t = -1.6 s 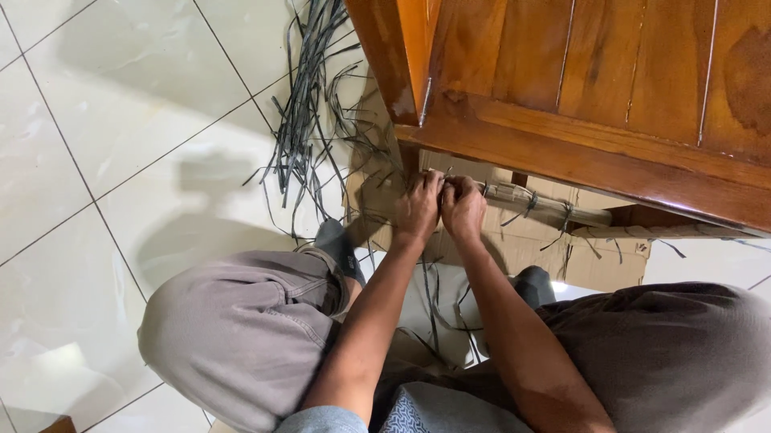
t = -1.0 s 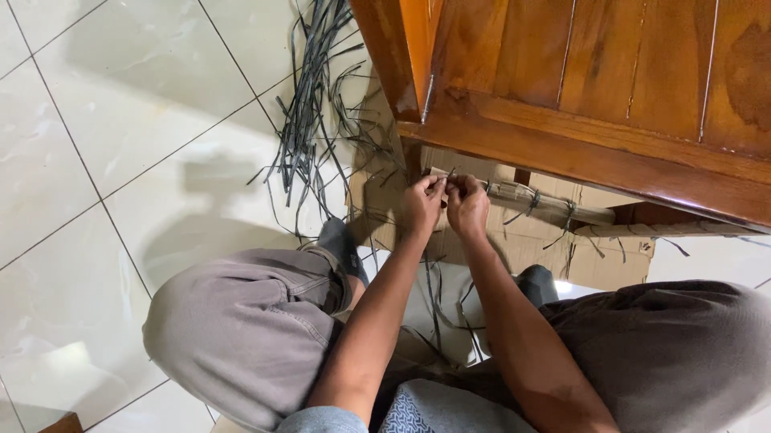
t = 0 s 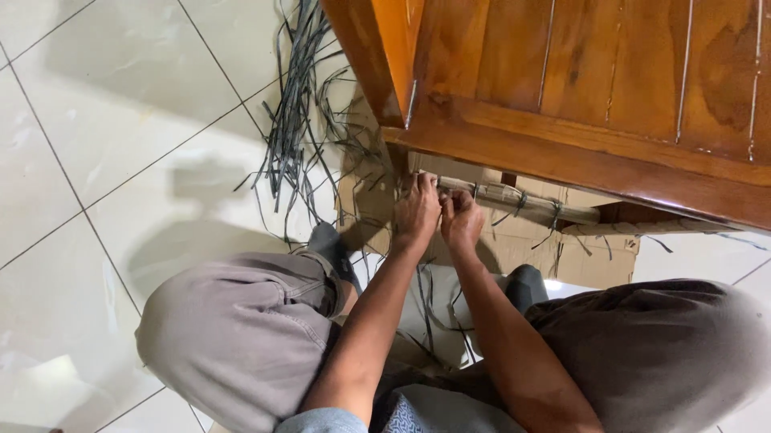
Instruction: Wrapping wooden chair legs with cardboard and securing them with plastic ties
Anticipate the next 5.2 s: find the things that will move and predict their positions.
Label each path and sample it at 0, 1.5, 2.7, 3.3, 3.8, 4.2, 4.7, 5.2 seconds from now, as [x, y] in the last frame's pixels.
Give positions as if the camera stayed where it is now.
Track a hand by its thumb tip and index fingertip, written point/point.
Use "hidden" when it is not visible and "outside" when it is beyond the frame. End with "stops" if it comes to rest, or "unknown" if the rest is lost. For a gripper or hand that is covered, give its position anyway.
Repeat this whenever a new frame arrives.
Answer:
varnished wooden chair: [566, 90] [566, 90] [606, 75] [582, 118] [541, 88] stops
small bunch of dark plastic ties: [428, 298] [428, 298] [428, 298] [428, 298] [422, 290] [374, 270] [302, 219] [323, 218]
left hand: [433, 184]/[431, 184] [387, 167]/[386, 161] [413, 136]/[420, 105] [416, 180]/[420, 139] [387, 244]/[375, 237] [381, 252]/[372, 256] [300, 221]/[310, 220] [349, 242]/[344, 241]
right hand: [446, 197]/[448, 199] [501, 171]/[495, 171] [679, 138]/[662, 151] [610, 208]/[575, 195] [416, 286]/[444, 286] [375, 280]/[379, 275] [400, 254]/[418, 217] [349, 277]/[348, 265]

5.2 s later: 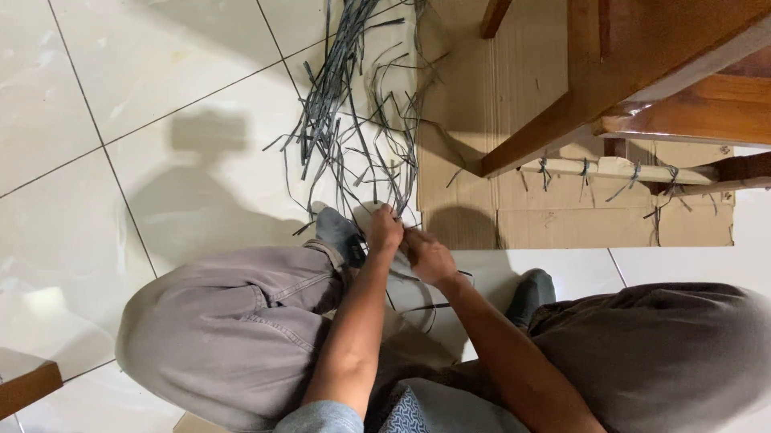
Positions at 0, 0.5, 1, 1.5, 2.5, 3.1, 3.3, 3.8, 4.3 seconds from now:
small bunch of dark plastic ties: [379, 192] [367, 183] hidden hidden hidden hidden hidden hidden hidden
dark plastic tie: [428, 307] [409, 267] [416, 259] [458, 276] [435, 253] [444, 208] [395, 175] [435, 240] [282, 120]
left hand: [399, 220]/[393, 219] [327, 171]/[307, 167] [404, 203]/[408, 197] [434, 208]/[432, 207] [416, 178]/[424, 187] [434, 180]/[435, 194] [360, 155]/[363, 158] [415, 168]/[426, 171] [297, 120]/[315, 116]
right hand: [408, 256]/[404, 244] [419, 263]/[411, 254] [435, 265]/[434, 262] [457, 215]/[458, 230] [435, 218]/[436, 234] [463, 195]/[460, 205] [471, 196]/[463, 203] [431, 211]/[430, 217] [433, 223]/[439, 223]

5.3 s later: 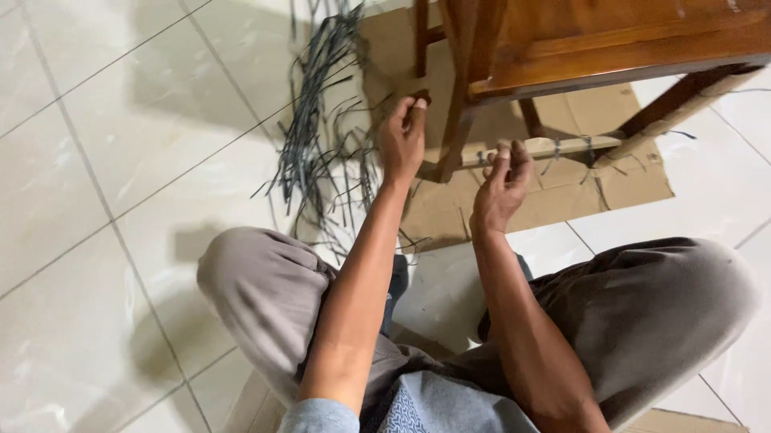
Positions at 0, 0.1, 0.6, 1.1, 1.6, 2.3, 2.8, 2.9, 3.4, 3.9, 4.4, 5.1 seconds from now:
long curved cardboard strip: hidden hidden hidden outside outside outside outside outside outside [645, 102] [519, 34] outside
left hand: [420, 105]/[423, 102] [436, 99]/[438, 96] [480, 176]/[468, 184] [603, 257]/[599, 256] [572, 302]/[569, 307] [603, 374]/[598, 373] [607, 318]/[604, 317] [614, 295]/[611, 299] [576, 198]/[593, 180] [471, 158]/[464, 161] [442, 131]/[429, 130] [470, 118]/[466, 91]
right hand: [505, 150]/[514, 142] [527, 148]/[535, 138] [570, 202]/[572, 193] [637, 284]/[644, 280] [594, 315]/[596, 315] [586, 389]/[597, 397] [680, 371]/[712, 367] [676, 342]/[714, 338] [543, 264]/[541, 254] [502, 145]/[513, 131] [469, 139]/[482, 129] [459, 131]/[483, 105]

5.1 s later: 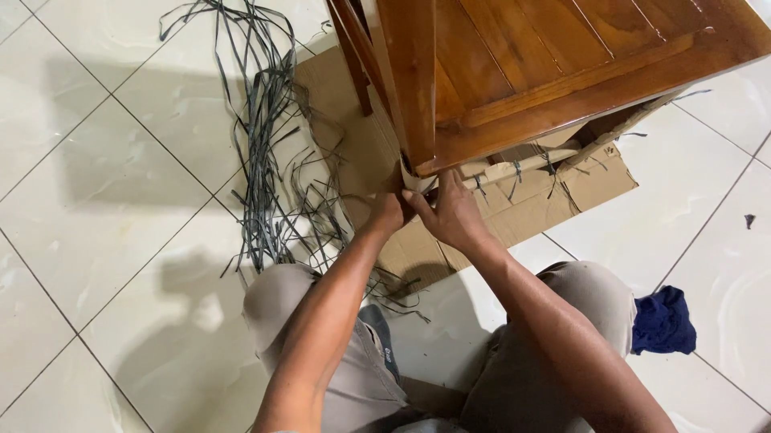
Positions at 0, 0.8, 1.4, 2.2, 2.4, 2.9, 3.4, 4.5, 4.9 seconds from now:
bundle of dark plastic ties: [261, 150] [261, 150] [261, 150] [261, 150] [261, 150] [261, 150] [261, 150] [270, 206] [268, 197]
left hand: [421, 182]/[412, 152] [408, 149]/[412, 142] [417, 166]/[407, 148] [410, 187]/[392, 146] [418, 185]/[404, 157] [410, 186]/[396, 163] [392, 204]/[380, 190] [302, 274]/[284, 274] [344, 247]/[337, 231]
right hand: [412, 199]/[431, 166] [398, 182]/[425, 172] [395, 178]/[413, 170] [397, 188]/[435, 160] [409, 176]/[438, 170] [411, 183]/[442, 176] [409, 199]/[441, 181] [402, 271]/[421, 260] [395, 287]/[406, 260]

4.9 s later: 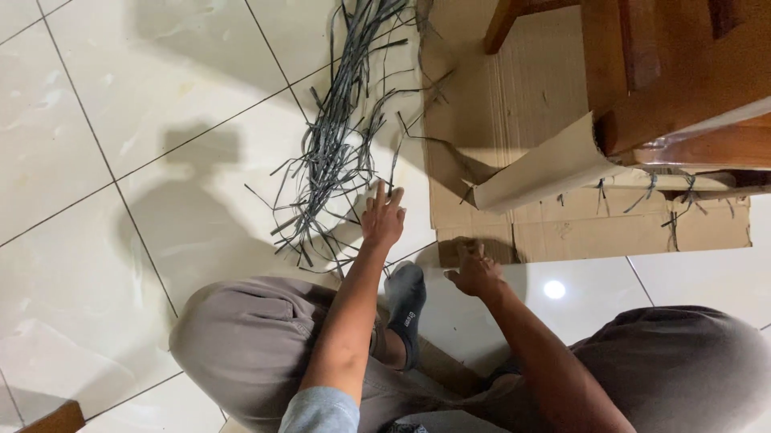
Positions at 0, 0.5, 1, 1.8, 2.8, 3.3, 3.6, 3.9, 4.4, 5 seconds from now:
long curved cardboard strip: [542, 171] [542, 171] [542, 171] [542, 171] [550, 146] [540, 156] [543, 154] [552, 159] [548, 165] [559, 160]
bundle of dark plastic ties: [337, 126] [337, 128] [387, 74] stops
dark plastic tie: [428, 140] [428, 140] [428, 140] [491, 269] [582, 193] [579, 209] [556, 179] [533, 173] [503, 157] [496, 154]
left hand: [402, 210]/[399, 190] [348, 194]/[328, 193] [454, 218]/[461, 196] [480, 287]/[473, 283] [560, 169]/[549, 136] [559, 173]/[551, 132] [575, 169]/[560, 128] [589, 177]/[545, 124] [528, 182]/[552, 156] [520, 144]/[519, 150]
right hand: [445, 273]/[463, 246] [443, 272]/[456, 246] [443, 275]/[453, 248] [501, 227]/[494, 233] [604, 194]/[593, 199] [673, 153]/[654, 163] [591, 167]/[586, 165] [555, 183]/[557, 165] [550, 176]/[560, 172] [549, 170]/[560, 161]

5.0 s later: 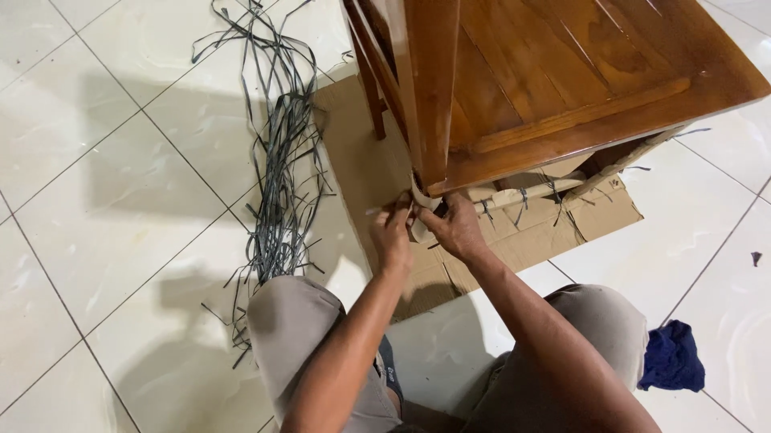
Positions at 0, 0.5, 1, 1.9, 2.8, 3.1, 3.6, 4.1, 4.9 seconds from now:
dark plastic tie: [404, 209] [412, 213] [425, 217] [429, 219] [427, 236] [426, 232] [427, 227] [421, 221] [423, 217]
left hand: [405, 199]/[407, 203] [411, 210]/[411, 214] [418, 212]/[418, 215] [424, 222]/[426, 221] [424, 241]/[424, 237] [420, 238]/[422, 234] [425, 243]/[429, 237] [406, 228]/[411, 226] [420, 215]/[414, 217]
right hand: [425, 211]/[432, 203] [426, 211]/[449, 208] [439, 215]/[449, 212] [433, 223]/[433, 225] [419, 259]/[418, 262] [433, 246]/[432, 245] [429, 223]/[428, 217] [426, 223]/[424, 221] [425, 227]/[426, 223]

